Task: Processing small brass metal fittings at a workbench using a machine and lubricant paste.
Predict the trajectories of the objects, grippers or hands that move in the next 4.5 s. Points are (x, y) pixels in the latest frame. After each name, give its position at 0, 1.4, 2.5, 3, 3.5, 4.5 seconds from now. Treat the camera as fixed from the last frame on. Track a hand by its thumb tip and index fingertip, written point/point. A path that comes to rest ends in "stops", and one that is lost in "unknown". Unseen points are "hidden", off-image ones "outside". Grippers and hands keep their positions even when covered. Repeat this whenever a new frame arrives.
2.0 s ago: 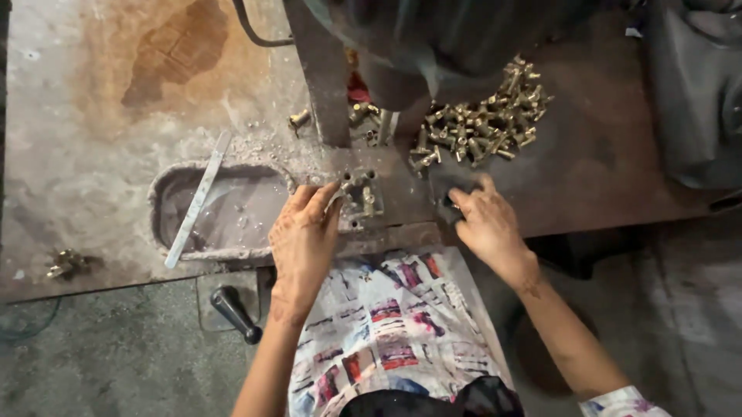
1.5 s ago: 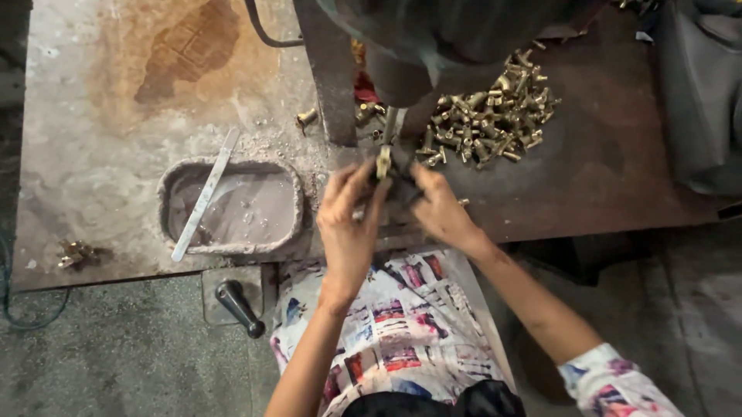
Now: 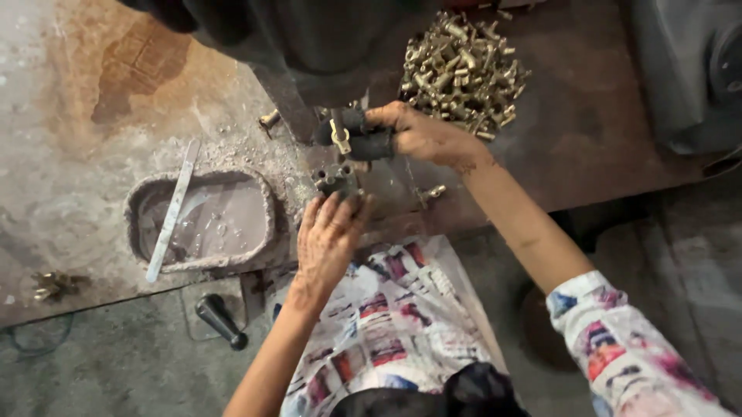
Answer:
black cloth pad: (364, 134) (370, 142) (367, 156) (377, 153) (374, 148) (374, 157)
brass valve fitting: (340, 137) (345, 143) (344, 140) (354, 136) (353, 133) (355, 141)
left hand: (358, 222)/(370, 196) (358, 207)/(362, 189) (246, 200)/(242, 191) (305, 229)/(300, 218) (326, 225)/(319, 212) (310, 205)/(300, 183)
right hand: (378, 152)/(350, 136) (373, 154)/(347, 142) (374, 184)/(355, 153) (379, 176)/(365, 151) (383, 181)/(379, 171) (386, 182)/(367, 157)

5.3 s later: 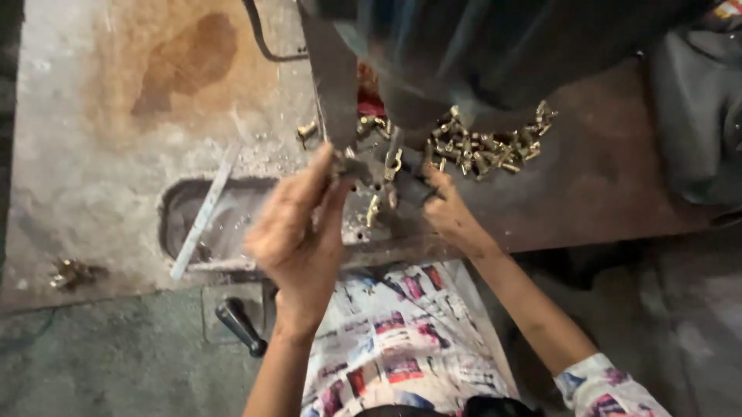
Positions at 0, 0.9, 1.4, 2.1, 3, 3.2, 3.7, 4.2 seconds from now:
black cloth pad: (413, 180) (411, 192) (404, 182) (402, 176) (404, 165) (406, 159) (405, 151) (409, 170)
brass valve fitting: (393, 164) (391, 179) (415, 188) (450, 201) (450, 201) (450, 201) (450, 201) hidden
brass valve fitting: (373, 211) (373, 211) (373, 211) (402, 150) (399, 157) (395, 158) stops
left hand: (342, 174)/(328, 143) (352, 183)/(364, 156) (338, 203)/(341, 176) (377, 181)/(373, 150) (382, 222)/(381, 200) (401, 208)/(408, 187) (423, 177)/(423, 171) (304, 234)/(308, 217)
right hand: (413, 192)/(396, 166) (411, 202)/(406, 173) (431, 209)/(407, 198) (401, 187)/(394, 164) (423, 173)/(403, 147) (425, 162)/(399, 138) (428, 162)/(409, 134) (414, 186)/(411, 161)

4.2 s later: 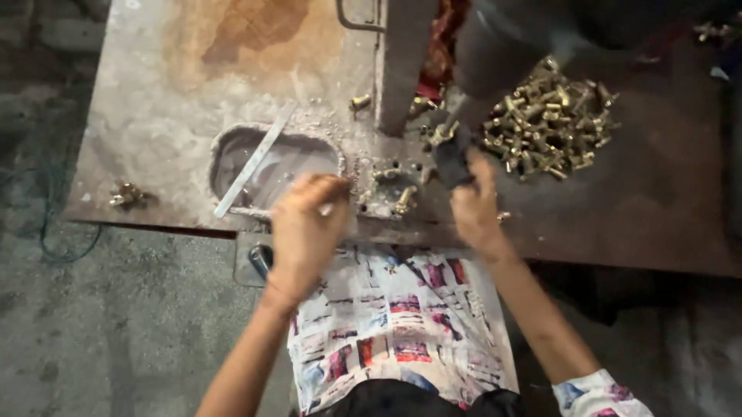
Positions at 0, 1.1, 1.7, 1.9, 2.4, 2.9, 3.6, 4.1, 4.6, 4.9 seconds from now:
black cloth pad: (452, 158) (455, 153) (451, 153) (456, 153) (454, 156) (454, 165) (461, 173) (437, 180) (418, 189) (438, 198)
brass valve fitting: (442, 134) (444, 131) (443, 132) (443, 134) (443, 137) (444, 146) (446, 155) (456, 167) (464, 177) (464, 177)
brass valve fitting: (406, 198) (406, 198) (406, 198) (406, 198) (406, 198) (406, 198) (406, 198) (406, 198) (421, 180) (431, 169)
left hand: (344, 197)/(351, 182) (373, 219)/(372, 207) (390, 215)/(380, 205) (385, 191)/(386, 161) (380, 193)/(372, 169) (420, 161)/(430, 133) (394, 164)/(412, 135) (376, 174)/(380, 149) (399, 213)/(400, 180) (436, 180)/(428, 156)
right hand: (455, 175)/(456, 149) (458, 178)/(456, 136) (457, 182)/(451, 144) (451, 177)/(439, 143) (453, 168)/(437, 146) (443, 176)/(444, 146) (467, 189)/(456, 156) (466, 205)/(444, 188) (440, 217)/(425, 185) (443, 210)/(438, 184)

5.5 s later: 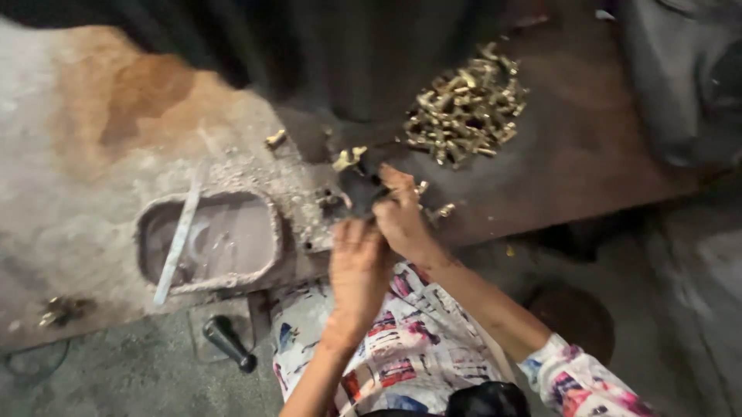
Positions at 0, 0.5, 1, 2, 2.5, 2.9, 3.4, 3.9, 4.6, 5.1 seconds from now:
black cloth pad: (362, 188) (355, 183) (359, 160) (370, 151) (368, 173) (366, 174) (373, 171) (374, 167) (368, 175) (386, 188)
brass valve fitting: (349, 158) (334, 164) (334, 161) (343, 152) (352, 154) (347, 157) (354, 153) (356, 152) (353, 157) (364, 177)
left hand: (383, 241)/(385, 211) (436, 168)/(447, 144) (396, 195)/(401, 189) (367, 214)/(373, 184) (255, 245)/(251, 230) (252, 230)/(251, 222) (302, 254)/(295, 245) (320, 236)/(313, 223) (310, 234)/(294, 213) (320, 205)/(324, 181)
right hand: (379, 199)/(375, 172) (377, 198)/(367, 166) (380, 167)/(359, 143) (373, 166)/(353, 156) (388, 197)/(386, 164) (371, 198)/(352, 167) (383, 194)/(375, 166) (389, 192)/(387, 158) (379, 198)/(375, 185) (383, 190)/(374, 168)

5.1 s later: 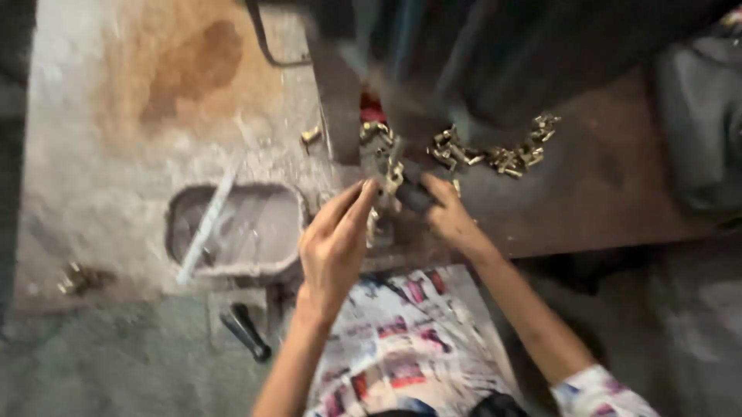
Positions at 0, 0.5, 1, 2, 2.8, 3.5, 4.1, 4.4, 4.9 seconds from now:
black cloth pad: (414, 190) (404, 185) (408, 186) (495, 242) (558, 214) (584, 147) (442, 240) (377, 205) (401, 189)
brass valve fitting: (394, 176) (383, 167) (422, 191) (485, 230) (555, 194) hidden hidden hidden hidden
brass valve fitting: (372, 226) (372, 226) (372, 226) (372, 226) (372, 226) (372, 226) (372, 226) (378, 205) (388, 166)
left hand: (363, 196)/(375, 173) (336, 184)/(330, 164) (372, 192)/(377, 165) (423, 200)/(422, 186) (550, 198)/(561, 174) (508, 308)/(513, 287) (428, 328)/(430, 309) (406, 324)/(407, 304) (388, 191)/(380, 171)
right hand: (411, 191)/(405, 169) (407, 193)/(398, 170) (408, 199)/(404, 176) (490, 249)/(495, 224) (557, 223)/(562, 203) (585, 170)/(591, 150) (448, 256)/(437, 227) (402, 224)/(379, 210) (408, 204)/(392, 179)

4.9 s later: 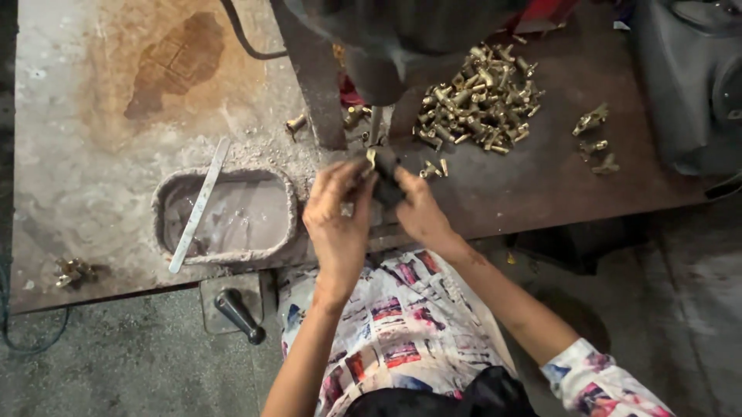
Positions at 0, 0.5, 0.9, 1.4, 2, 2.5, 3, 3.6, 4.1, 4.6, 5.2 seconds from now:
black cloth pad: (387, 180) (379, 164) (386, 144) (394, 134) (394, 139) (396, 139) (393, 140) (393, 152) (395, 157) stops
brass valve fitting: (372, 158) (365, 139) (362, 138) (369, 130) (368, 133) (371, 133) (367, 138) (374, 132) (382, 140) (380, 142) (386, 139)
brass valve fitting: (430, 170) (430, 170) (427, 222) (414, 218) (391, 210) hidden hidden (365, 201) stops
small brass pin: (444, 167) (444, 167) hidden hidden hidden hidden hidden hidden hidden (322, 216) hidden
left hand: (369, 179)/(359, 159) (413, 221)/(414, 202) (424, 237)/(422, 233) (373, 229)/(387, 201) (380, 213)/(376, 192) (362, 207)/(356, 184) (389, 188)/(400, 188) (358, 255)/(364, 240) (279, 219)/(281, 212) (311, 235)/(309, 223) (349, 217)/(344, 202)
right hand: (396, 194)/(378, 170) (392, 183)/(388, 155) (407, 164)/(395, 129) (390, 150)/(370, 134) (390, 152)/(365, 137) (395, 152)/(365, 139) (398, 150)/(377, 135) (406, 185)/(407, 147) (396, 178)/(383, 150) (394, 184)/(378, 143) (404, 182)/(384, 150)

